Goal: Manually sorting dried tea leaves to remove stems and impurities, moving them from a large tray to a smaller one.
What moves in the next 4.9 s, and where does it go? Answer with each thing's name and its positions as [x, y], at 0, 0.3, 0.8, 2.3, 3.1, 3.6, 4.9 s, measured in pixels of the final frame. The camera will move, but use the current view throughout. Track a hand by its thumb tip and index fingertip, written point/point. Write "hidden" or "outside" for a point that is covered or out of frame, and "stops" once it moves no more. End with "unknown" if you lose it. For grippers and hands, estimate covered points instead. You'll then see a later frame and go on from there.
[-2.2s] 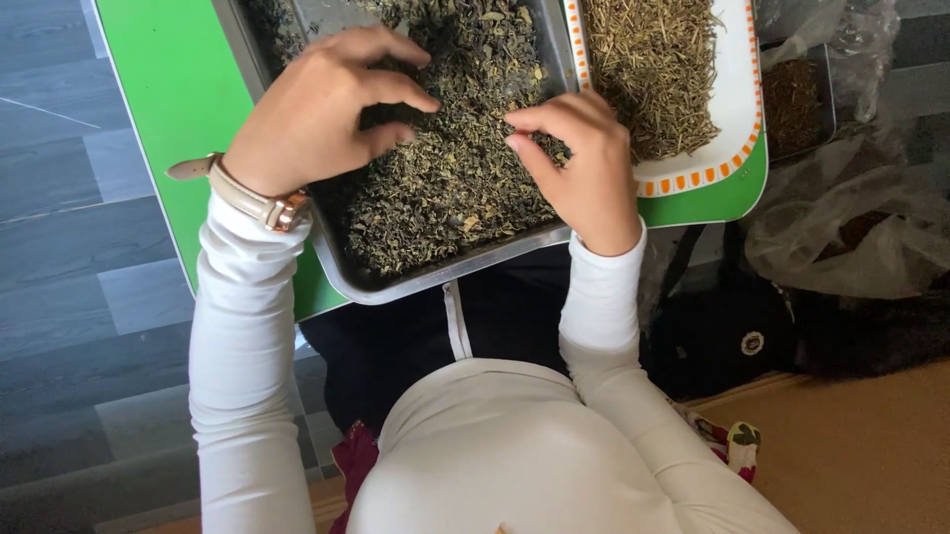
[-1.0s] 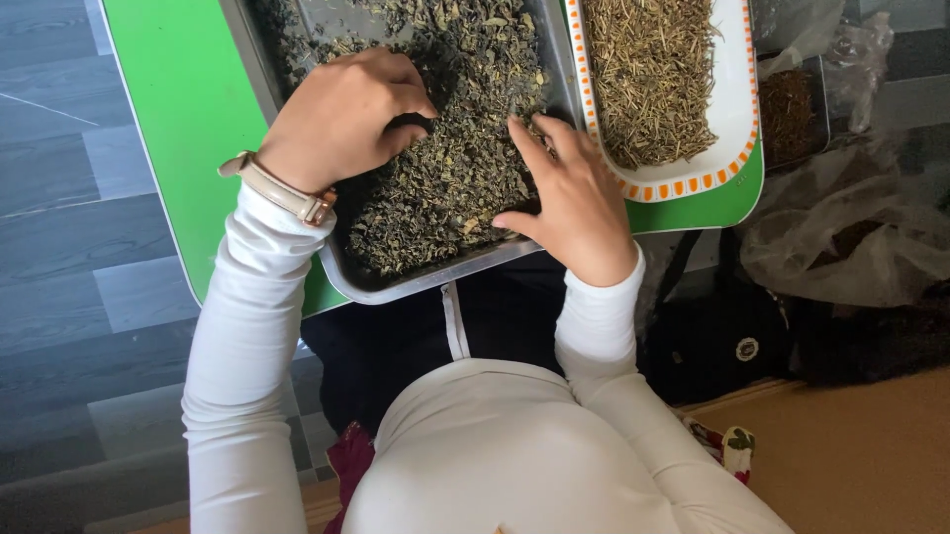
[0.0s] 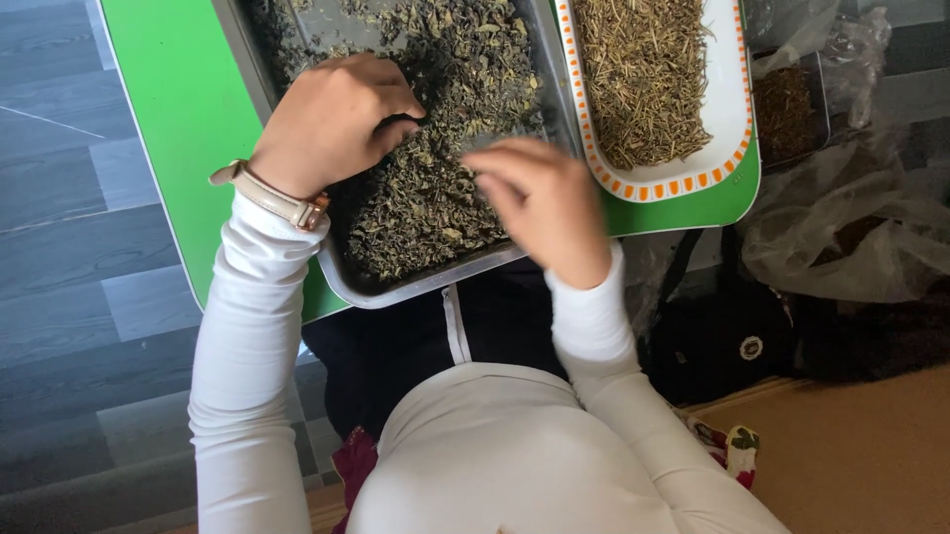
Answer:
left hand: [413, 126]/[416, 118] [415, 124]/[417, 119] [414, 123]/[417, 119] [400, 115]/[392, 108] [393, 102]/[393, 96] [408, 165]/[409, 124] [383, 120]/[415, 125]
right hand: [480, 180]/[467, 158] [555, 211]/[531, 150] [546, 207]/[524, 181] [458, 180]/[423, 94] [427, 154]/[407, 130] [446, 175]/[437, 133] [479, 131]/[475, 114]

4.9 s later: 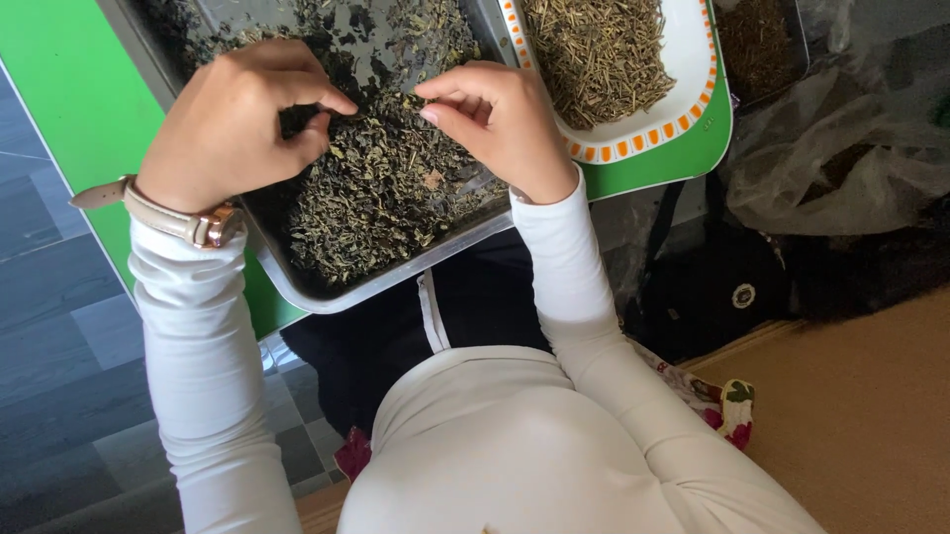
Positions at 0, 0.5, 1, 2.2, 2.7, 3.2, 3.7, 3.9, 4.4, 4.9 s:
pile of dried tea leaves: [377, 190] [377, 190] [377, 190] [358, 204] [349, 203] stops
left hand: [316, 113]/[353, 113] [341, 119]/[347, 119] [349, 123]/[340, 129] [349, 123]/[339, 122] [340, 121]/[341, 111] [365, 168]/[362, 121] [335, 123]/[348, 108] [331, 109]/[346, 86] [386, 175]/[384, 143] [332, 98]/[339, 89]
right hand: [422, 111]/[415, 93] [425, 105]/[436, 116] [422, 123]/[434, 112] [392, 176]/[376, 145] [386, 150]/[384, 129] [388, 148]/[385, 129] [385, 143]/[395, 135] [407, 124]/[413, 124] [437, 116]/[427, 92] [426, 142]/[419, 121]

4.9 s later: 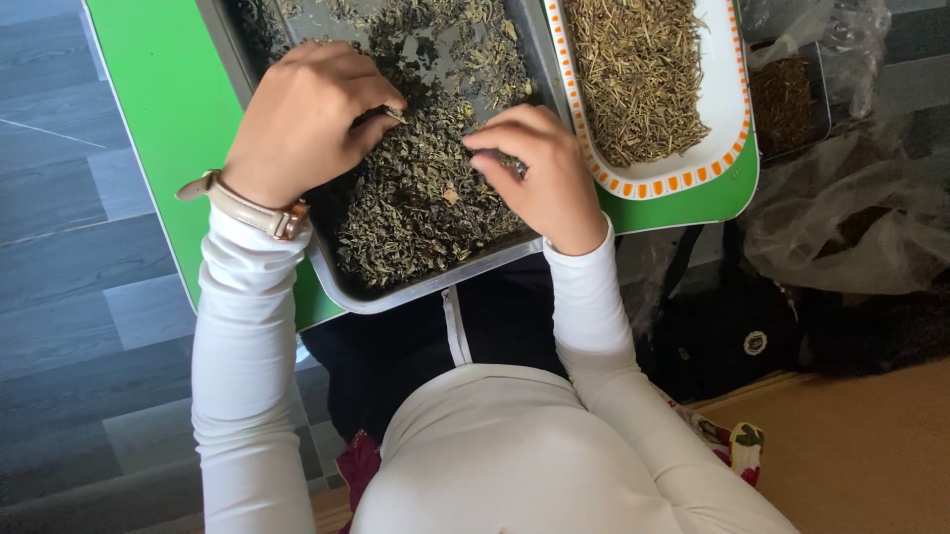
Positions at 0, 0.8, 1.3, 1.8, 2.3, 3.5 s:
small pale green tea leaf: [393, 114] [439, 144] hidden hidden hidden hidden
left hand: [391, 114]/[398, 107] [430, 151]/[430, 149] [417, 167]/[423, 136] [412, 159]/[415, 135] [412, 136]/[403, 124] [439, 168]/[432, 161]
right hand: [472, 162]/[467, 142] [451, 150]/[457, 147] [477, 151]/[484, 145] [477, 158]/[483, 160] [506, 142]/[507, 151] [443, 167]/[450, 158]

